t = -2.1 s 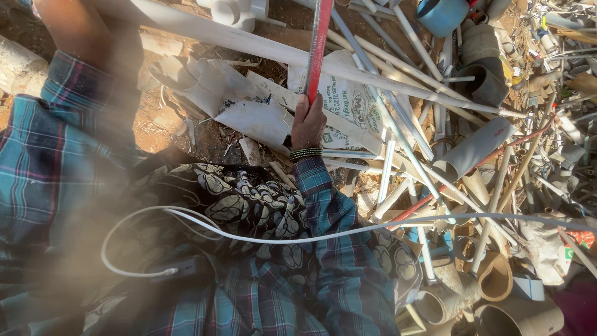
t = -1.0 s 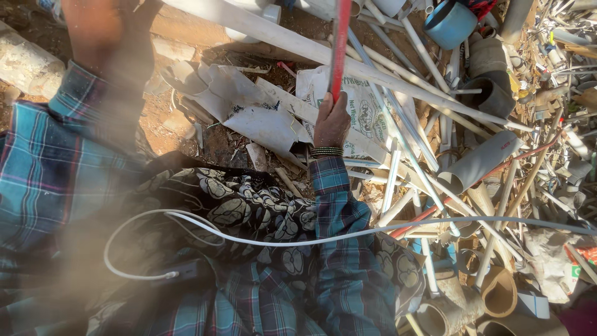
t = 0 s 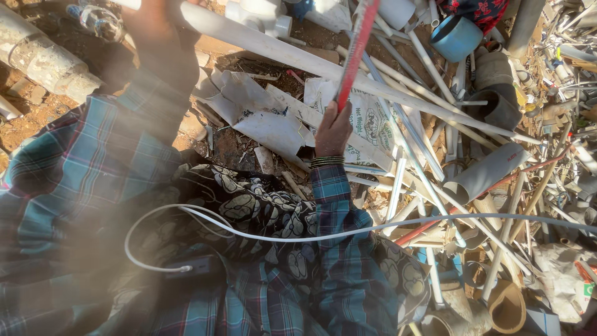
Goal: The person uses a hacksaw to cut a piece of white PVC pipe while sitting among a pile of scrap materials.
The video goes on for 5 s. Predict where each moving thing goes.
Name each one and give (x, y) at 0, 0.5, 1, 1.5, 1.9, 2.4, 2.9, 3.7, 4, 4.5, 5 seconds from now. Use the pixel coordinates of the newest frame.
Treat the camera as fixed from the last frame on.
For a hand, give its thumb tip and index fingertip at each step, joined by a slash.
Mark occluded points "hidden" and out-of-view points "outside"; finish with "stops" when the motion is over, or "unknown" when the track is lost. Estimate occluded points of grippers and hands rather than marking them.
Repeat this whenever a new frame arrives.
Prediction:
long white PVC pipe: (303, 59) (270, 62) (252, 54) (273, 73) (280, 81) (287, 88) (287, 89) (285, 87) (305, 82) (317, 80) (328, 75)
red hacksaw blade: (356, 53) (343, 58) (298, 33) (321, 89) (315, 80) (352, 93) (356, 99) (391, 108) (337, 87) (341, 98) (369, 91)
left hand: (193, 11)/outside outside (221, 12)/(229, 5) (237, 30)/(246, 30) (233, 46)/(242, 39) (247, 52)/(256, 46) (244, 52)/(252, 48) (240, 50)/(246, 45) (267, 57)/(267, 34) (301, 72)/(302, 65) (302, 69)/(297, 54)
right hand: (336, 105)/(335, 109) (329, 105)/(332, 105) (290, 92)/(302, 90) (309, 130)/(321, 127) (310, 133)/(320, 129) (328, 130)/(332, 131) (326, 132)/(329, 134) (360, 127)/(360, 133) (322, 132)/(330, 132) (329, 140)/(339, 138) (350, 133)/(356, 132)

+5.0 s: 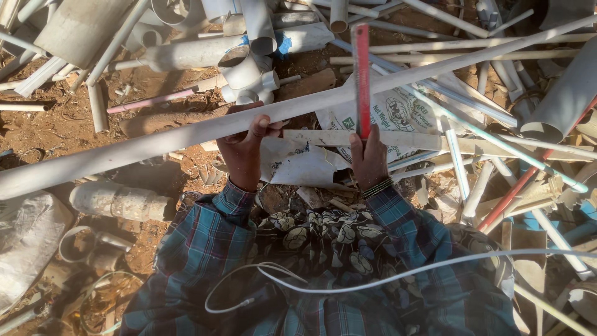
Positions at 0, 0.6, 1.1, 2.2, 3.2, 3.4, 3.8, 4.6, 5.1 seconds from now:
long white PVC pipe: (294, 107) (297, 113) (313, 140) (311, 150) (330, 173) (303, 140) (308, 135) (317, 144) (300, 131)
red hacksaw blade: (362, 81) (347, 92) (458, 68) (449, 78) (484, 59) (418, 65) (450, 72) (374, 89) (340, 99)
left hand: (268, 119)/(262, 108) (260, 116)/(259, 118) (292, 148)/(287, 137) (298, 163)/(301, 129) (306, 210)/(310, 189) (260, 148)/(261, 131) (278, 145)/(270, 122) (303, 175)/(309, 149) (274, 140)/(276, 123)
right hand: (366, 129)/(374, 124) (353, 138)/(363, 130) (429, 107)/(419, 114) (418, 116)/(415, 123) (444, 110)/(440, 114) (402, 123)/(404, 122) (422, 107)/(421, 114) (382, 139)/(384, 137) (354, 148)/(360, 140)

